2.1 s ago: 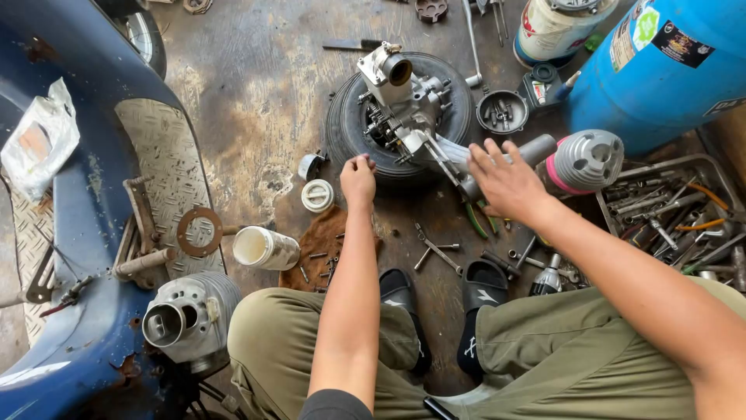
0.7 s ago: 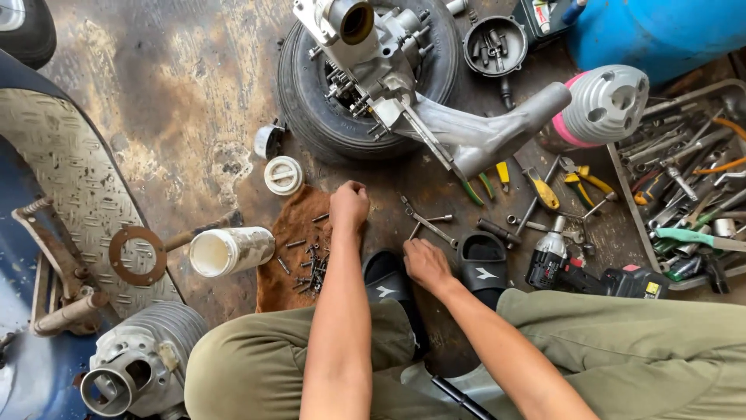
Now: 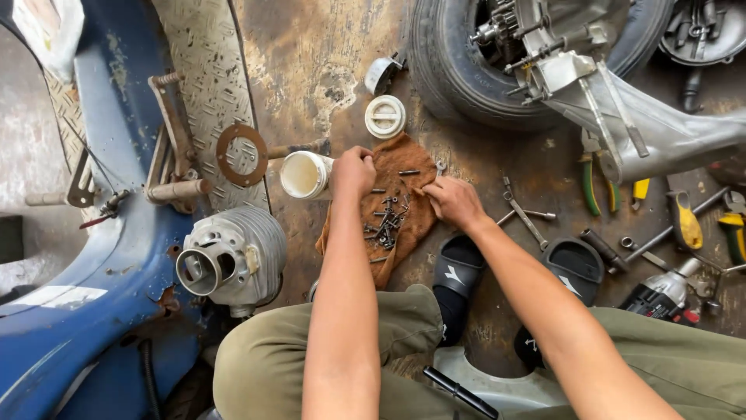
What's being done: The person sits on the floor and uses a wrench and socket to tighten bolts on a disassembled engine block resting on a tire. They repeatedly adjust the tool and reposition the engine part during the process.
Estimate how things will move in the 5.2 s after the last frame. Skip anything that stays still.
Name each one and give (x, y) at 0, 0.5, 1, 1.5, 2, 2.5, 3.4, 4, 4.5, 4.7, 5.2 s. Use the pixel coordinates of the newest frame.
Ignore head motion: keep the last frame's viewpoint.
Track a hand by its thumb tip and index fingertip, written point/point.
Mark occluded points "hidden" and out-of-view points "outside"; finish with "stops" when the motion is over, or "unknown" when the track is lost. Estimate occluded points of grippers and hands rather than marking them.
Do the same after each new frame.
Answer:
rust-brown rag: (385, 210) (390, 212) (415, 220) stops
left hand: (370, 161)/(373, 159) (388, 165)/(390, 163) (398, 154)/(401, 152) (467, 80)/(478, 82) (598, 127)/(608, 129) (642, 146)/(659, 142) (649, 144)/(664, 140) stops
right hand: (426, 194)/(425, 191) (480, 219)/(477, 209) (440, 200)/(448, 193) (493, 224)/(503, 210) (672, 219)/(688, 199) (684, 200)/(711, 191) (689, 190)/(703, 196) (684, 197)/(700, 195) (679, 195)/(688, 204) (673, 193)/(688, 198) (685, 193)/(702, 196)

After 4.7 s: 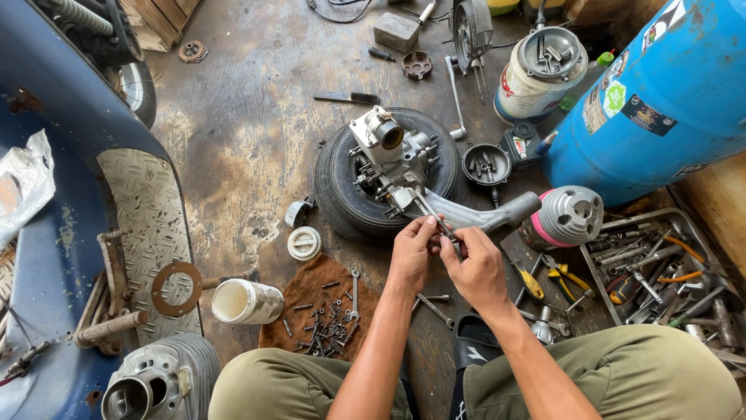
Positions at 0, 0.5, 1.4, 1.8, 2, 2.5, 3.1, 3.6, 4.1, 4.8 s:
left hand: (434, 218)/(441, 215) (433, 217)/(440, 214) (446, 232)/(451, 223) (448, 231)/(453, 234) (447, 227)/(451, 235) (435, 214)/(445, 219) stops
right hand: (441, 239)/(452, 241) (441, 236)/(453, 237) (450, 228)/(448, 249) (462, 233)/(453, 235) (449, 253)/(456, 228) (443, 248)/(453, 227) (436, 242)/(450, 229) (440, 234)/(450, 239) (442, 238)/(452, 239) (453, 227)/(449, 249)

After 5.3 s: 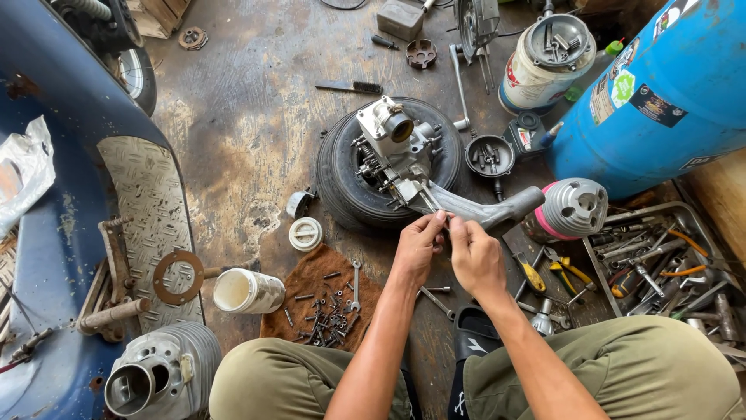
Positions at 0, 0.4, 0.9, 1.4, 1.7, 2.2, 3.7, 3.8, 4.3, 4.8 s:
right hand: (455, 223)/(456, 242) (451, 228)/(457, 232) (445, 228)/(458, 232) (457, 223)/(458, 236) (475, 217)/(458, 229) (471, 217)/(455, 228) (472, 216)/(455, 231) (469, 216)/(453, 228) (477, 216)/(455, 224) (467, 215)/(452, 223)

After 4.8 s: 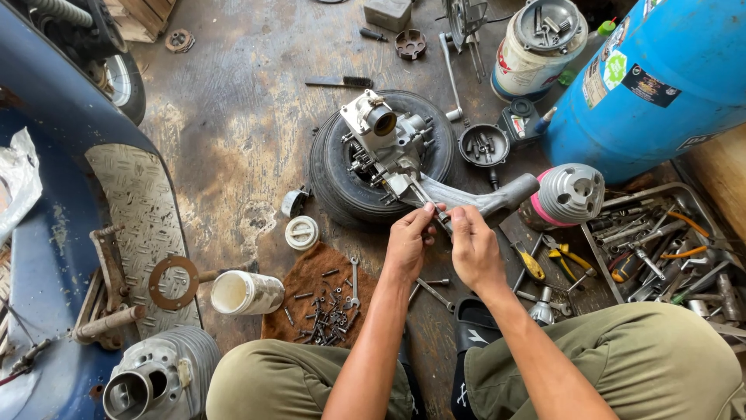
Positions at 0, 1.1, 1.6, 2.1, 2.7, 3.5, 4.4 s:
right hand: (458, 209)/(444, 218) (465, 209)/(448, 218) (468, 209)/(443, 217) (468, 208)/(445, 212) (464, 213)/(447, 219) (459, 220)/(456, 202) (448, 228)/(451, 221)

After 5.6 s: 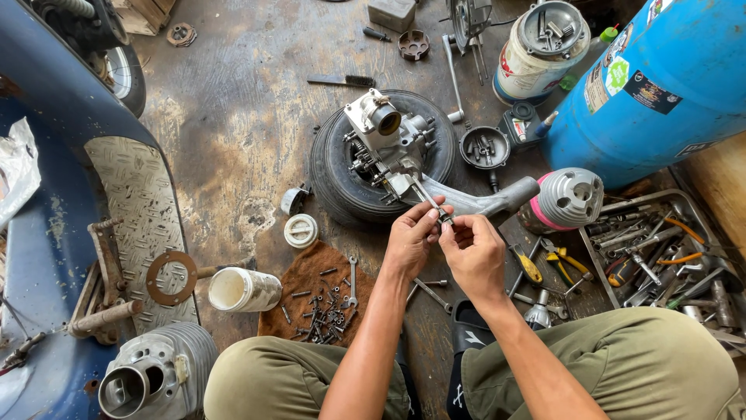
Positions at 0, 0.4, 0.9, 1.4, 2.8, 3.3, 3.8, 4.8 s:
left hand: (436, 210)/(440, 194) (438, 211)/(441, 195) (438, 210)/(441, 194) (437, 210)/(440, 194) (438, 210)/(441, 194) (438, 210)/(441, 194) (439, 209)/(442, 194) (443, 205)/(448, 212)

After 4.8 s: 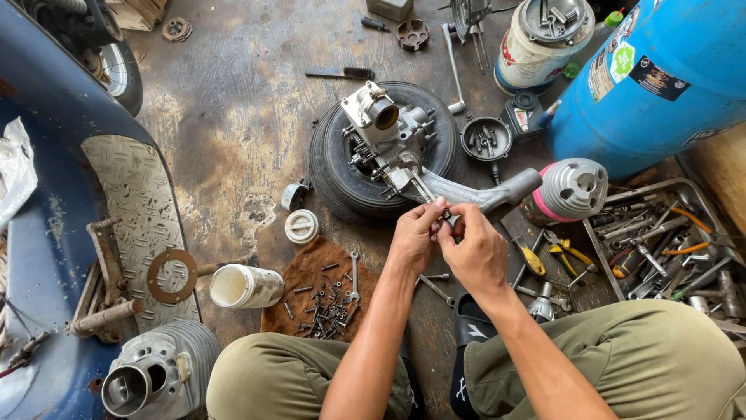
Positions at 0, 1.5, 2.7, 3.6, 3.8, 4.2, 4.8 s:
cross-shaped metal socket wrench: (430, 283) (430, 283) (430, 283) (430, 283) (430, 283) (397, 287) (475, 290)
left hand: (443, 199)/(448, 207) (441, 194)/(442, 212) (443, 194)/(444, 213) (349, 205)/(367, 213) (357, 212)/(371, 218) (327, 200)/(342, 202) (463, 259)/(445, 249)
right hand: (444, 225)/(452, 213) (444, 220)/(450, 217) (446, 221)/(450, 215) (420, 284)/(424, 266) (425, 297)/(424, 276) (408, 285)/(413, 271) (443, 248)/(445, 230)

